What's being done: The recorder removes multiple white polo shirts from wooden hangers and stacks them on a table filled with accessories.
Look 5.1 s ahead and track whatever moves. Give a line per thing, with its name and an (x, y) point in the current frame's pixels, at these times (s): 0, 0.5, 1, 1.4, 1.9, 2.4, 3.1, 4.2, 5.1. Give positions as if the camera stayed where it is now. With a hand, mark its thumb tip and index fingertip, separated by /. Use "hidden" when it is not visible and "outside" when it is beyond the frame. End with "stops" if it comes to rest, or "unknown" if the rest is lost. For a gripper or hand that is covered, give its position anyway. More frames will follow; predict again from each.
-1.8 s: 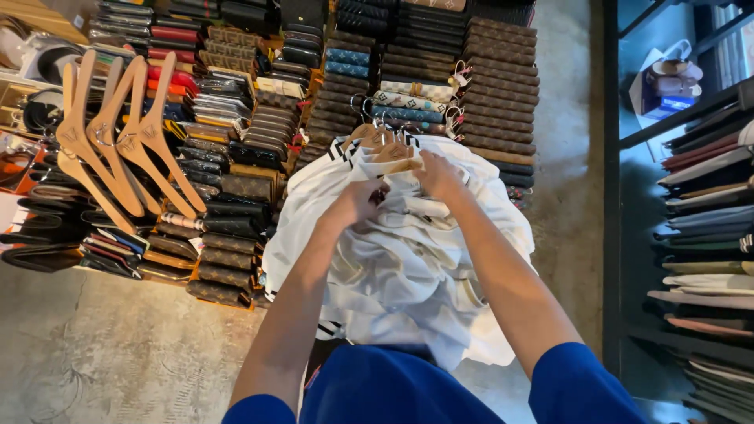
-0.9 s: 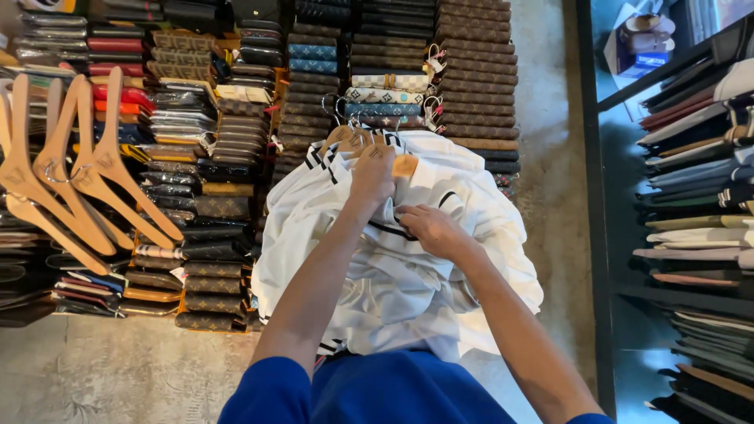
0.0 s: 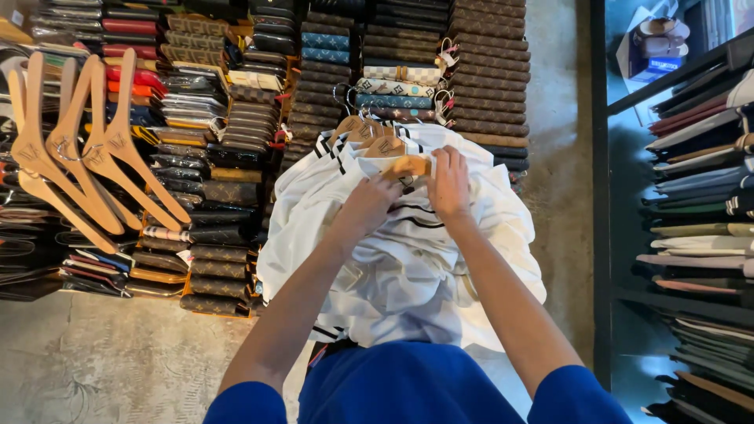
wooden hanger: (409, 166) (404, 165) (404, 165) (404, 165) (404, 165) (404, 165) (406, 167) (412, 181) (422, 175)
white polo shirt with black trim: (410, 203) (406, 220) (403, 228) (401, 234) (404, 238) (403, 238) (409, 225) (414, 230) (424, 229)
left hand: (395, 204)/(395, 194) (384, 206)/(391, 210) (403, 207)/(402, 207) (404, 205)/(404, 206) (412, 204)/(410, 208) (404, 200)/(404, 204) (402, 190)/(389, 174) (391, 190)/(355, 167) (451, 175)/(473, 165)
right hand: (426, 184)/(434, 155) (417, 207)/(409, 203) (420, 200)/(417, 203) (420, 225)/(419, 223) (416, 200)/(419, 213) (413, 212)/(417, 218) (421, 183)/(419, 163) (472, 181)/(464, 171) (456, 174)/(458, 160)

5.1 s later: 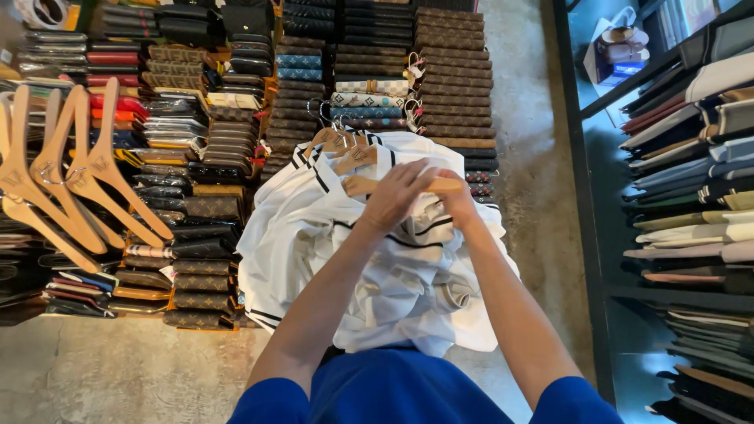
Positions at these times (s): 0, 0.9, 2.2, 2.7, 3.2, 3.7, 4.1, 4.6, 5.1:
wooden hanger: (398, 185) (321, 126) (42, 188) stops
white polo shirt with black trim: (406, 238) (347, 254) (347, 254) (347, 254) (357, 274) (360, 278) stops
white polo shirt with black trim: (403, 153) (403, 153) (403, 153) (403, 153) (403, 153) (363, 206) (363, 207) (344, 229) (346, 230)
left hand: (420, 181)/(439, 170) (312, 184)/(298, 161) (176, 189)/(154, 177) (287, 176)/(280, 161) (346, 249)/(357, 242) (353, 215)/(357, 215) (351, 223)/(354, 220) (346, 210)/(348, 211) (349, 214)/(353, 218)
right hand: (433, 182)/(434, 170) (328, 140)/(329, 133) (161, 189)/(148, 174) (284, 174)/(278, 158) (352, 177)/(343, 169) (370, 228)/(364, 226) (367, 229)/(368, 233) (354, 210)/(364, 222) (361, 214)/(365, 215)

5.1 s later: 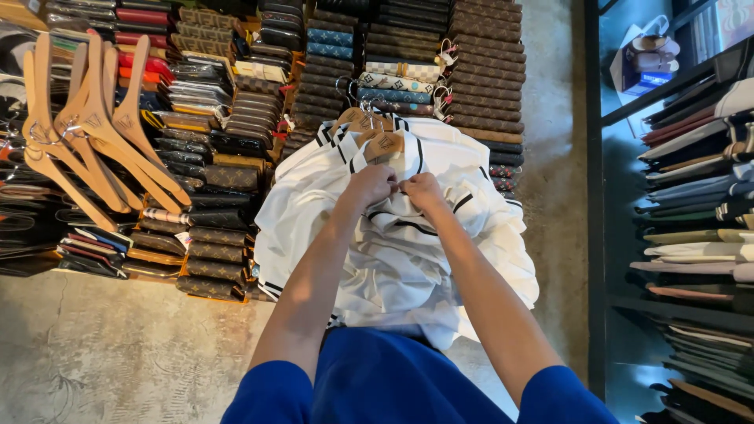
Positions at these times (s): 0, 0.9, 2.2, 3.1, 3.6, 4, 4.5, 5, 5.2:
wooden hanger: (383, 145) (392, 145) (389, 142) (395, 146) (410, 164) (410, 165) (414, 168) (422, 165) (430, 151)
white polo shirt with black trim: (398, 198) (398, 194) (424, 182) (428, 188) (445, 197) (446, 198) (445, 202) (444, 202) (366, 249)
left hand: (392, 186)/(395, 189) (385, 170)/(376, 152) (429, 151)/(429, 149) (407, 171)/(405, 171) (437, 174)/(435, 163) (439, 173)/(436, 166) (438, 177)/(431, 169) (434, 175)/(438, 164) (468, 158)/(468, 145)
right hand: (401, 188)/(403, 189) (408, 190)/(414, 193) (437, 171)/(436, 158) (447, 165)/(452, 156) (456, 163)/(460, 160) (455, 165)/(456, 160) (459, 172)/(459, 164) (462, 177)/(460, 171) (452, 169)/(454, 159)

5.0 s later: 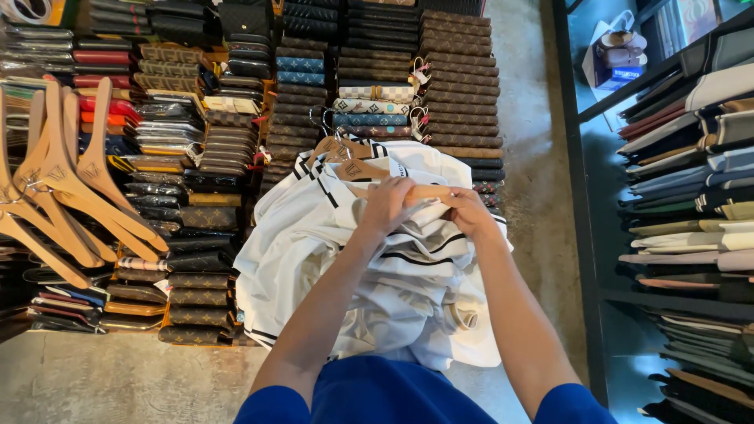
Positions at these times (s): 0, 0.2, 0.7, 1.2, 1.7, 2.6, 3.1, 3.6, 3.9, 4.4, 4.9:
wooden hanger: (398, 192) (403, 178) (426, 142) (270, 140) (59, 222) outside outside stops
wooden hanger: (356, 170) (356, 170) (356, 170) (356, 170) (356, 170) (356, 170) (356, 170) (356, 170) (356, 170) (356, 170) (348, 194)
white polo shirt with black trim: (422, 230) (357, 279) (357, 279) (357, 279) (357, 279) (357, 279) (357, 279) (357, 279) (357, 279) (357, 279) (365, 273)
left hand: (412, 199)/(415, 187) (442, 182)/(442, 169) (414, 166)/(392, 130) (255, 191)/(273, 175) (107, 283)/(65, 265) outside outside (125, 234)/(113, 228) (243, 213)/(231, 205) (328, 202)/(318, 190) (358, 253)/(361, 246)
right hand: (442, 196)/(440, 189) (432, 189)/(433, 178) (457, 125)/(465, 128) (270, 162)/(291, 144) (91, 256)/(106, 221) outside outside (62, 256)/(72, 232) (205, 222)/(206, 204) (305, 204)/(304, 192) (354, 200)/(350, 195)

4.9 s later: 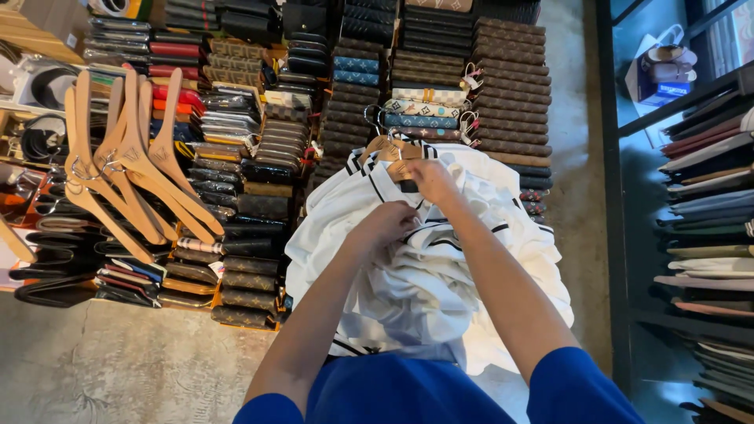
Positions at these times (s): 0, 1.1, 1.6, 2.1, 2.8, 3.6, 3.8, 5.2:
wooden hanger: (403, 170) (412, 162) (412, 162) (404, 173) (420, 178) (422, 191) stops
white polo shirt with black trim: (386, 188) (426, 199) (426, 201) (408, 204) (422, 206) (416, 216) (417, 215) (455, 223)
left hand: (415, 224)/(417, 219) (424, 201)/(417, 207) (423, 200)/(412, 199) (394, 204)/(390, 197) (411, 185)/(404, 172) (394, 205)/(396, 191) (393, 204)/(392, 184) (434, 190)/(435, 191)
right hand: (412, 174)/(407, 169) (435, 210)/(432, 213) (438, 207)/(434, 211) (423, 185)/(422, 168) (448, 186)/(440, 174) (440, 196)/(429, 194) (438, 198)/(431, 193) (478, 199)/(471, 192)

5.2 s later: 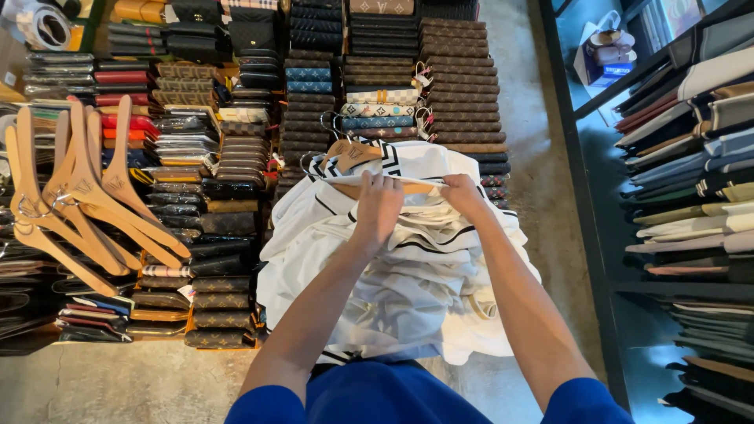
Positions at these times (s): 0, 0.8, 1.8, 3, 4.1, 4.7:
wooden hanger: (383, 186) (404, 156) (152, 201) outside outside outside
white polo shirt with black trim: (418, 218) (387, 221) (387, 221) (387, 221) (387, 221) (370, 220)
left hand: (392, 187)/(394, 189) (480, 203)/(486, 180) (211, 244)/(200, 220) (18, 276)/outside (295, 195)/(277, 183) (343, 210)/(335, 199)
right hand: (441, 193)/(434, 187) (433, 152)/(435, 141) (203, 216)/(219, 202) (9, 281)/(8, 263) (276, 195)/(270, 177) (371, 179)/(367, 167)

